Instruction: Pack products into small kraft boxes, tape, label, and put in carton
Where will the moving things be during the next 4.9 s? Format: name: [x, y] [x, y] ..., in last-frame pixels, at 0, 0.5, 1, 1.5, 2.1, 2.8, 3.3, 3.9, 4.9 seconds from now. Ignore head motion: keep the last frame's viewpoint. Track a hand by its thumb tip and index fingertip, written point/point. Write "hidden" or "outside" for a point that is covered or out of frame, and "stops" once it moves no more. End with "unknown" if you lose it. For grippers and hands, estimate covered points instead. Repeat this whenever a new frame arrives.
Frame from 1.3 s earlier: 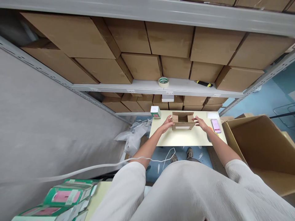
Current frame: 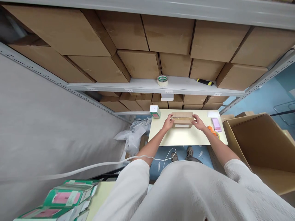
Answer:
small kraft box: [183, 120] [185, 121] [182, 124] stops
orange and blue tape dispenser: [212, 131] [212, 131] [212, 131] [212, 131] [213, 132] [210, 128] [191, 117] [185, 116] [186, 117]
left hand: [174, 120]/[174, 115] [176, 121]/[175, 116] [174, 125]/[175, 120] [180, 127]/[182, 124] [180, 127]/[182, 123] [179, 126]/[181, 123] [177, 126]/[181, 122] [175, 126]/[177, 123] [174, 124]/[177, 122]
right hand: [191, 121]/[191, 116] [193, 122]/[194, 117] [191, 125]/[190, 120] [196, 126]/[195, 121] [208, 136]/[210, 137] [211, 132]/[210, 132] [195, 120]/[193, 119] [189, 121]/[190, 118] [192, 124]/[191, 118]

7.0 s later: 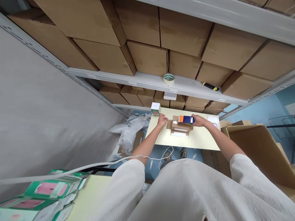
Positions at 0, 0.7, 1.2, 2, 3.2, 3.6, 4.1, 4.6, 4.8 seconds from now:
orange and blue tape dispenser: [186, 120] [184, 119] [184, 119] [184, 121] [207, 126] [203, 126] [197, 125] [202, 127] [205, 129]
left hand: [168, 120]/[165, 116] [169, 122]/[167, 118] [173, 121]/[170, 117] [176, 129]/[178, 116] stops
right hand: [191, 125]/[192, 120] [189, 124]/[190, 119] [190, 124]/[190, 119] [191, 125]/[189, 120] [214, 130]/[211, 126] [210, 130]/[207, 125] [202, 128]/[200, 124] [200, 130]/[204, 129] [206, 129]/[206, 131]

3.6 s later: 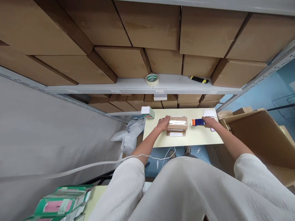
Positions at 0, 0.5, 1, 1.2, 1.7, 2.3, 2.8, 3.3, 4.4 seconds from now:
small kraft box: [177, 125] [177, 125] [177, 125] [177, 125] [178, 125] [178, 126] [176, 126] [177, 116] [177, 121]
orange and blue tape dispenser: [198, 122] [192, 122] [198, 124] [201, 125] stops
left hand: [169, 131]/[170, 116] [169, 130]/[171, 116] [169, 131]/[171, 117] [169, 131]/[171, 117] [169, 131]/[171, 117] [171, 131]/[171, 117] [171, 122]/[169, 118] [169, 116]/[168, 112] [171, 122]/[167, 114]
right hand: [206, 125]/[203, 121] [198, 125]/[195, 120] [197, 127]/[200, 125] [203, 125]/[203, 126] [203, 128]/[204, 127] [200, 130]/[202, 126] [179, 122]/[184, 115] [186, 116]/[187, 112] [184, 120]/[186, 119]

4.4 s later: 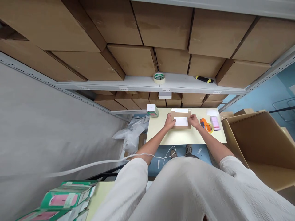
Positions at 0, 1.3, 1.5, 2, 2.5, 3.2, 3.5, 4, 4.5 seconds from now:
left hand: [175, 120]/[171, 113] [175, 125]/[175, 113] [176, 126]/[176, 112] [177, 125]/[175, 112] [177, 124]/[175, 112] [179, 129]/[178, 120] [181, 149]/[177, 139] [183, 206]/[174, 196] outside
right hand: [188, 118]/[190, 117] [189, 120]/[189, 117] [190, 124]/[189, 117] [190, 122]/[189, 114] [190, 122]/[189, 114] [192, 127]/[189, 121] [192, 140]/[187, 134] [187, 183]/[180, 180] outside

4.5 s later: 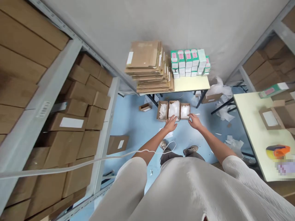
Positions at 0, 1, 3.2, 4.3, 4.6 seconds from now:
crumpled white packing paper: [163, 110] [163, 110] [156, 108] [179, 99] [214, 100]
left hand: [176, 124]/[177, 117] [151, 117]/[152, 113] [155, 114]/[157, 111] [175, 109]/[180, 101] [205, 110]/[214, 102]
right hand: [189, 120]/[187, 116] [159, 115]/[159, 111] [160, 111]/[159, 109] [181, 108]/[180, 102] [212, 111]/[212, 103]

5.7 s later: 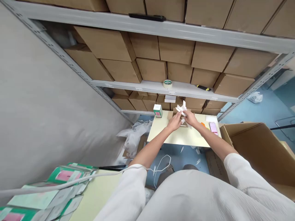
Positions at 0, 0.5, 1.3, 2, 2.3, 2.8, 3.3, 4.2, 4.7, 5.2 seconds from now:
crumpled white packing paper: [182, 110] [178, 111] [176, 115] [176, 115] [176, 115] [176, 115] [176, 115] hidden hidden hidden
green and white product box: [158, 110] [158, 110] [158, 110] [156, 112] [158, 107] [167, 103] [181, 112] [180, 118] stops
left hand: [181, 122]/[181, 111] [173, 116]/[175, 114] [161, 112]/[164, 108] [158, 113]/[160, 106] [153, 107]/[156, 100] [160, 103]/[163, 94] [173, 113]/[175, 106] [171, 117]/[173, 114] [170, 118]/[171, 110] [171, 124]/[174, 115]
right hand: [187, 117]/[181, 113] [183, 118]/[180, 118] [174, 111]/[170, 111] [165, 115]/[163, 113] [161, 114]/[162, 110] [171, 109]/[174, 105] [187, 116]/[188, 110] [190, 117]/[188, 115] [192, 117]/[192, 114] [189, 119]/[190, 112]

